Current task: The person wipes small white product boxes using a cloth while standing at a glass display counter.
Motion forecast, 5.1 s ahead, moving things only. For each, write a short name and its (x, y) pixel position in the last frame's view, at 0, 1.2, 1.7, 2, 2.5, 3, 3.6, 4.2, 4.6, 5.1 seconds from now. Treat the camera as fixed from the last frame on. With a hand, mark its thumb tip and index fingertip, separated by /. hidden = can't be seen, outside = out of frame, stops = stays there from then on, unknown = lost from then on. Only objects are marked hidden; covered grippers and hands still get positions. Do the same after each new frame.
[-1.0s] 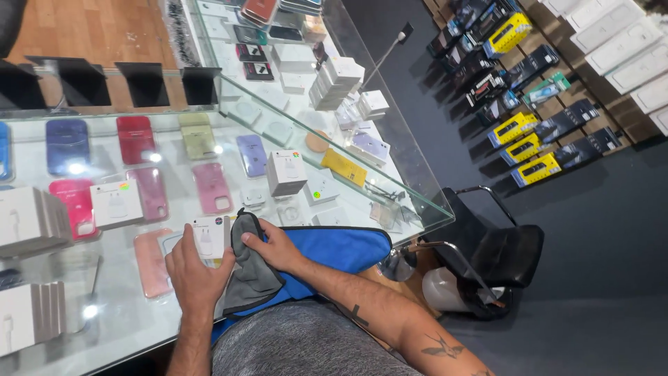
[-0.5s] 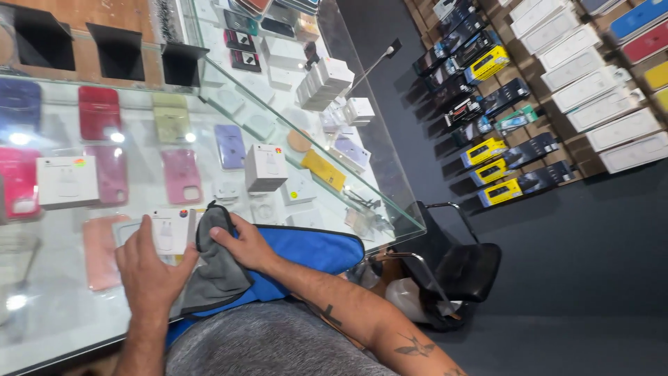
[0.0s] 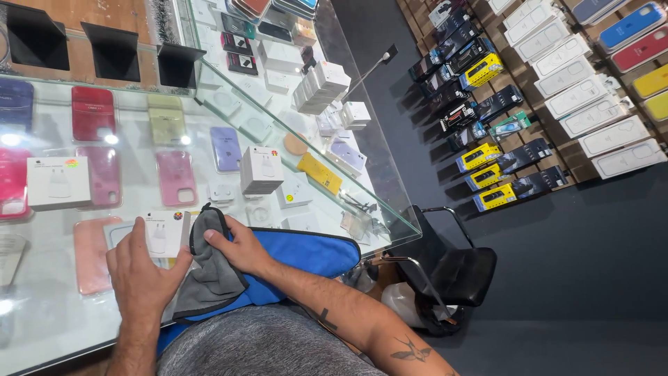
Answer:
blue and gray cloth: (263, 265) (278, 254) (279, 248) (280, 239) (277, 249) (279, 245) (279, 245) (273, 243) (266, 243) (252, 250)
small white charger box: (165, 233) (200, 218) (183, 219) (160, 225) (117, 237) (66, 175) stops
small white charger box: (264, 165) (264, 165) (264, 165) (264, 165) (264, 165) (264, 165) (264, 165) (264, 165) (266, 167) (137, 226)
left hand: (184, 251)/(138, 220) (223, 237)/(168, 209) (212, 235)/(132, 206) (201, 241)/(146, 212) (149, 251)/(59, 242) (100, 194)/(17, 172) (107, 190)/(20, 171) (211, 227)/(201, 215) (201, 206)/(206, 201) (89, 211)/(128, 189)
right hand: (209, 232)/(206, 225) (230, 213)/(199, 218) (246, 227)/(243, 209) (189, 247)/(178, 221) (204, 253)/(198, 238) (207, 250)/(199, 239) (207, 251)/(202, 238) (269, 187)/(290, 139) (266, 193)/(283, 142) (221, 218)/(226, 213)

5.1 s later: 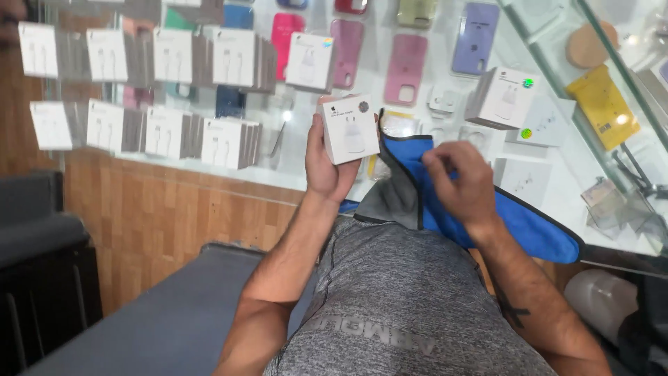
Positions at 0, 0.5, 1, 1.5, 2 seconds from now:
blue and gray cloth: (438, 204) (452, 175) (456, 211) (462, 217) (469, 206)
small white charger box: (350, 128) (370, 138) (392, 129) (387, 158) hidden
left hand: (318, 112)/(351, 93) (329, 128)/(361, 103) (363, 128)/(397, 109) (340, 156)/(406, 107) (337, 137)/(401, 105)
right hand: (422, 154)/(429, 149) (469, 128)/(468, 119) (368, 203)/(369, 177) (404, 169)/(401, 145) (371, 192)/(368, 165)

